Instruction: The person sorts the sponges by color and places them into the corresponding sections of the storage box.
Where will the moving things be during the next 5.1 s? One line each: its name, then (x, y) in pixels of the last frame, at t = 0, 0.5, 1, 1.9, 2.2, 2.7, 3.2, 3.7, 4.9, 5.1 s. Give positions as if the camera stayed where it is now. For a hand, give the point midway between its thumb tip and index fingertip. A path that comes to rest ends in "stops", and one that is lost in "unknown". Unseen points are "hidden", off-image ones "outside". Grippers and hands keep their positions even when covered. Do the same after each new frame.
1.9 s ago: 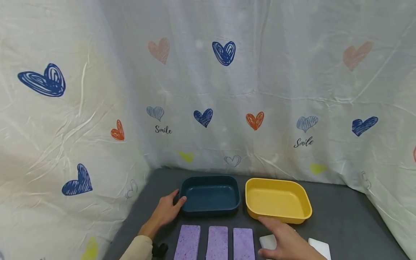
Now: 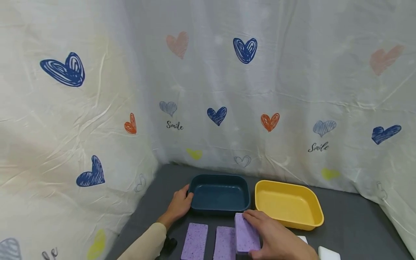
purple sponge: (247, 233) (240, 211) (229, 195) (212, 192) (208, 193) (206, 197) stops
right hand: (229, 230) (224, 208) (214, 193) (198, 189) (195, 191) (192, 195) (193, 193) (202, 188) (224, 205) (223, 213)

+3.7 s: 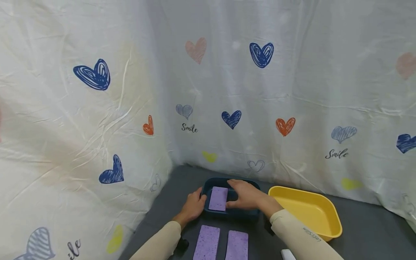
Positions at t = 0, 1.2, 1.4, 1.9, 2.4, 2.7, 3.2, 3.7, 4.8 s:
purple sponge: (237, 247) (237, 247) (237, 247) (237, 247) (237, 247) (237, 247) (237, 247) (238, 246) (246, 228)
right hand: (214, 190) (237, 208) (236, 216) (231, 231) (226, 241) (224, 245) unknown

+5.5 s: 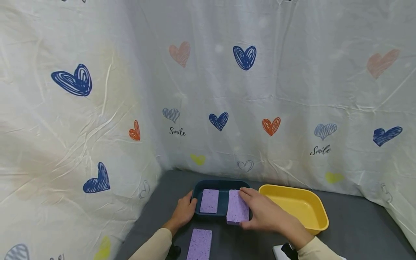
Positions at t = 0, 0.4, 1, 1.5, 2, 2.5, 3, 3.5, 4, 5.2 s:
purple sponge: (238, 207) (236, 201) (234, 196) (233, 197) (231, 198) stops
right hand: (225, 205) (223, 200) (223, 194) (221, 195) (219, 196) (218, 198) (219, 200) (218, 200) (219, 199) (217, 207)

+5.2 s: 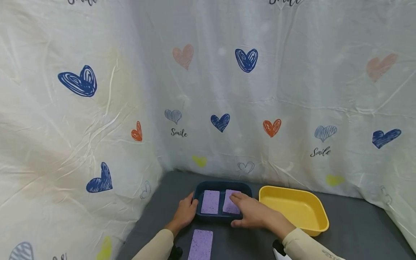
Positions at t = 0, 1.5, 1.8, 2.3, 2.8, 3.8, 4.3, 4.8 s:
right hand: (218, 208) (201, 233) (199, 236) (194, 239) (189, 244) stops

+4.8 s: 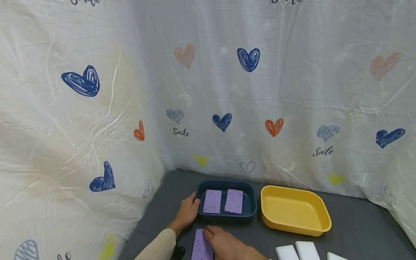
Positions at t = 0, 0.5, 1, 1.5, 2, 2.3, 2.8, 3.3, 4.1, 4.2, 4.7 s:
purple sponge: (203, 246) (206, 246) (207, 244) (214, 229) (219, 217) (221, 211) (224, 200) stops
right hand: (190, 244) (192, 245) (192, 243) (201, 227) (208, 213) (210, 208) (213, 197) stops

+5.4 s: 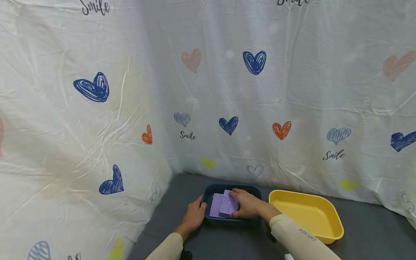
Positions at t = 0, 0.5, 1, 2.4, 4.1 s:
left hand: (194, 195) (195, 195) (195, 195) (187, 189) (276, 241)
right hand: (217, 202) (221, 197) (241, 188) (312, 193) (316, 202)

